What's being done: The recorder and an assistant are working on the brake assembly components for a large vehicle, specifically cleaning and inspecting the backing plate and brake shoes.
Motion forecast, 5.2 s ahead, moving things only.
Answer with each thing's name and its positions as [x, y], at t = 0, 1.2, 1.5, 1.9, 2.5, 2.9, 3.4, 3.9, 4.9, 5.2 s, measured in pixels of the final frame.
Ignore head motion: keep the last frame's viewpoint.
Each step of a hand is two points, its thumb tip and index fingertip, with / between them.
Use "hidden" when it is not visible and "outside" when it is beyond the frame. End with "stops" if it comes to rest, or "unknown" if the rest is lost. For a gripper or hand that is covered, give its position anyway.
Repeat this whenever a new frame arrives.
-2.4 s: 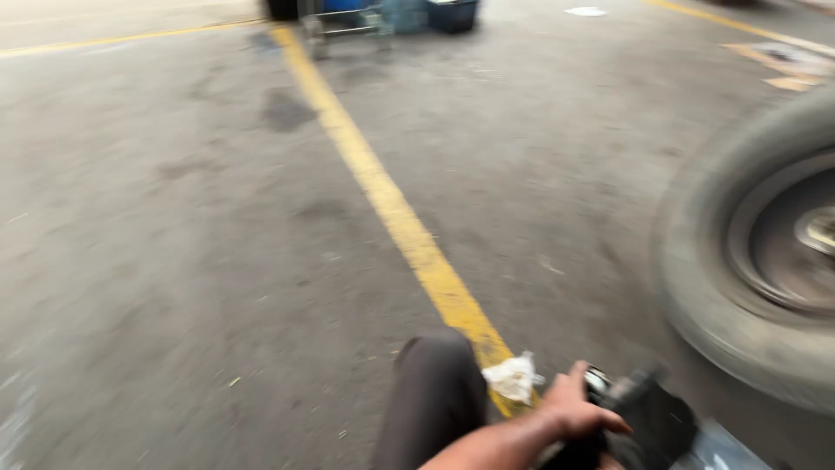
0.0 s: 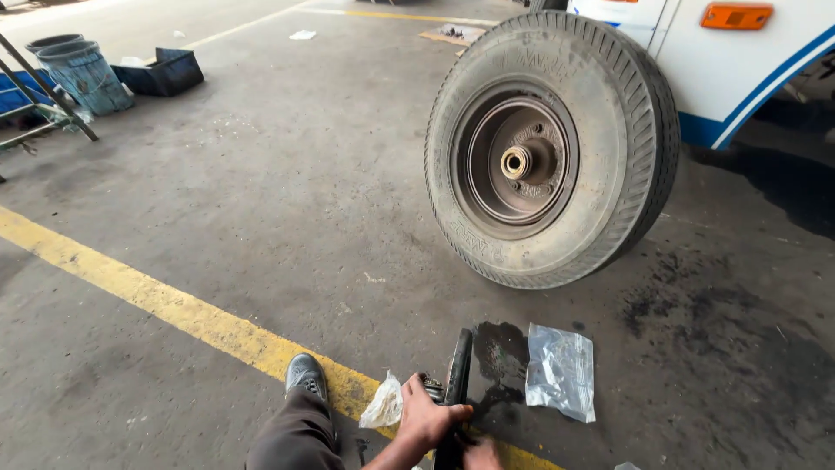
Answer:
black round brake backing plate: [455, 398] [442, 406] [443, 433] [444, 429] [445, 429] [445, 427] [445, 418] [440, 423] [433, 405] [442, 411]
left hand: [468, 414]/[411, 376] [454, 408]/[409, 362] [458, 414]/[416, 365] [456, 413]/[413, 362] [458, 415]/[416, 363] [457, 416]/[415, 362] [460, 421]/[416, 363] [452, 412]/[417, 356] [443, 380]/[415, 334] [445, 386]/[418, 339]

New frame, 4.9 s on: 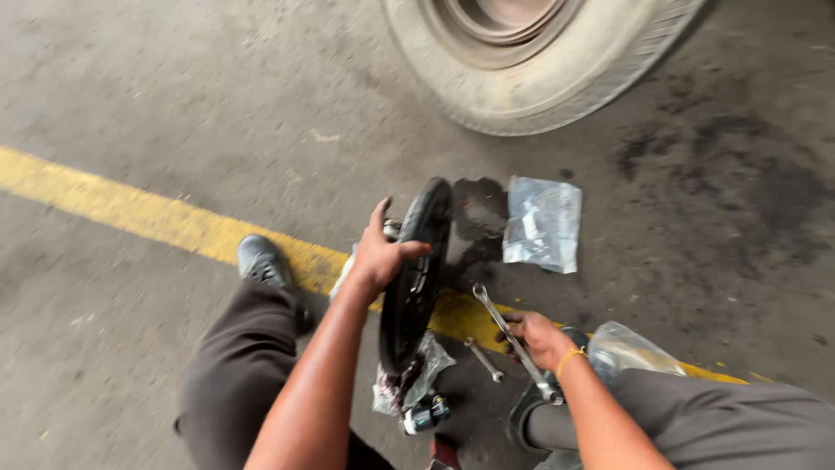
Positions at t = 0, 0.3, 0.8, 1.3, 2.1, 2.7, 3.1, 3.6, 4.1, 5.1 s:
black round brake backing plate: [416, 277] [426, 281] [433, 284] [433, 282] [429, 284] [427, 289] [427, 291] stops
long silver ring spanner: [513, 341] [509, 322] [460, 283] [470, 216] [438, 273] [438, 281] [469, 241] [478, 257] [435, 285] [467, 248]
left hand: [425, 251]/[386, 196] [429, 256]/[390, 202] [416, 251]/[387, 227] [424, 260]/[402, 233] [431, 262]/[400, 230] [428, 264]/[396, 231] [436, 276]/[403, 234] [428, 295]/[401, 238] [423, 290]/[401, 231] [418, 305]/[399, 241]
right hand: [505, 328]/[496, 324] [506, 303]/[498, 296] [456, 287]/[450, 289] [463, 253]/[445, 242] [433, 278]/[431, 274] [430, 275]/[422, 275] [427, 278]/[426, 268] [436, 277]/[440, 271] [428, 281]/[424, 277] [442, 283]/[447, 257]

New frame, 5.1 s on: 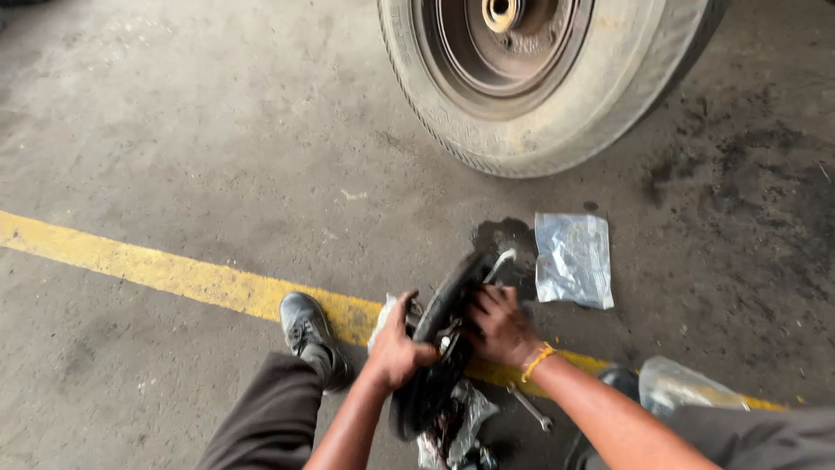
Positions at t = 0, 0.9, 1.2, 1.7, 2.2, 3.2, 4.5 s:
black round brake backing plate: [444, 345] [443, 351] [447, 363] [443, 368] [454, 342] [451, 319] [439, 323]
long silver ring spanner: [479, 294] [477, 340] [483, 333] [500, 314] [497, 309] [490, 300] [445, 289]
left hand: [432, 355]/[412, 291] [416, 388]/[408, 318] [425, 384]/[414, 315] [427, 390]/[434, 315] [420, 349]/[405, 342] [414, 345]/[395, 339] [414, 322]/[413, 316]
right hand: [457, 331]/[461, 304] [484, 345]/[485, 328] [452, 365]/[445, 352] [467, 366]/[468, 366] [470, 333]/[479, 339] [518, 215]/[524, 236] [446, 261]/[468, 239]

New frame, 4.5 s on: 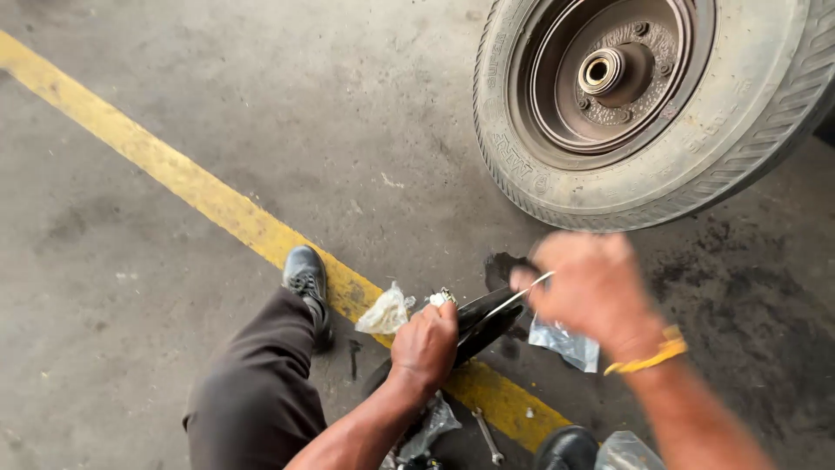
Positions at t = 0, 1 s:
black round brake backing plate: [463, 336] [483, 326]
long silver ring spanner: [506, 303] [543, 313]
left hand: [440, 325]/[441, 320] [458, 316]/[460, 313]
right hand: [519, 278]/[544, 266] [594, 219]/[618, 238]

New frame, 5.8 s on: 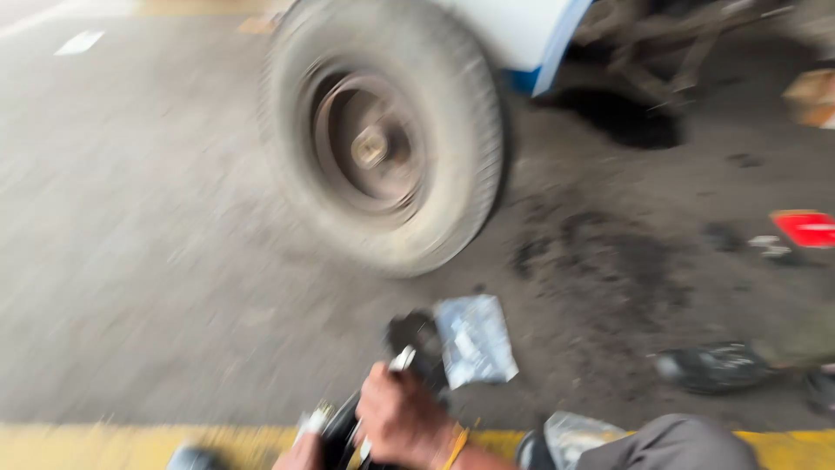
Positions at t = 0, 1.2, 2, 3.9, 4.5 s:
black round brake backing plate: [342, 433] [362, 399] [352, 410] hidden [350, 403]
long silver ring spanner: [385, 398] [385, 374] [386, 380] [395, 391] [373, 369]
left hand: [343, 445]/[324, 426] [333, 432]/[322, 408] [316, 440]/[306, 431] unknown
right hand: [365, 418]/[376, 410] [372, 396]/[385, 372] [406, 332]/[415, 334] [349, 296]/[378, 305] [391, 254]/[408, 269]

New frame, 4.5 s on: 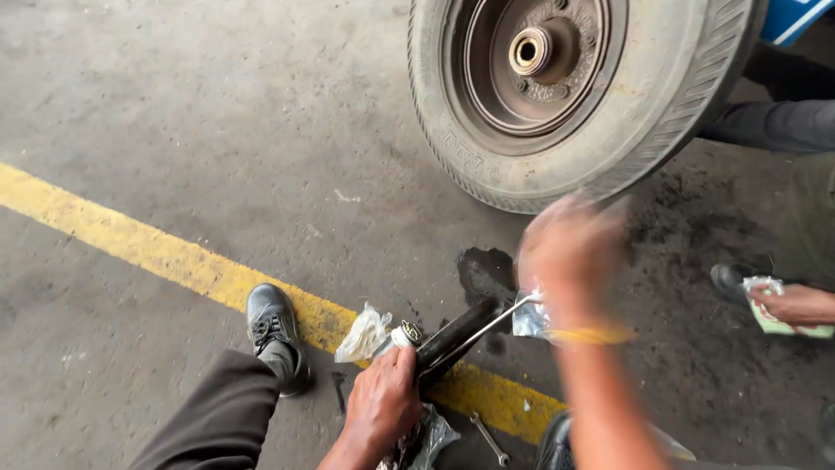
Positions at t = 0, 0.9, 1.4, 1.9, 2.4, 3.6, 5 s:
black round brake backing plate: [444, 350] [453, 363] [450, 370] [456, 362] [456, 368] [450, 380] [447, 386]
long silver ring spanner: [483, 329] [482, 345] [484, 351] [495, 336] [488, 348] [511, 366] [495, 359]
left hand: [414, 376]/[411, 365] [416, 376]/[409, 364] [417, 377]/[414, 368] [419, 370]/[423, 351] [421, 372]/[419, 358] [411, 391]/[410, 366] [420, 390]/[422, 365]
right hand: [549, 221]/[552, 243] [496, 351]/[510, 330] [504, 311]/[534, 294] [534, 232]/[550, 253] [502, 321]/[521, 327] [496, 380]/[519, 371] [478, 371]/[491, 359]

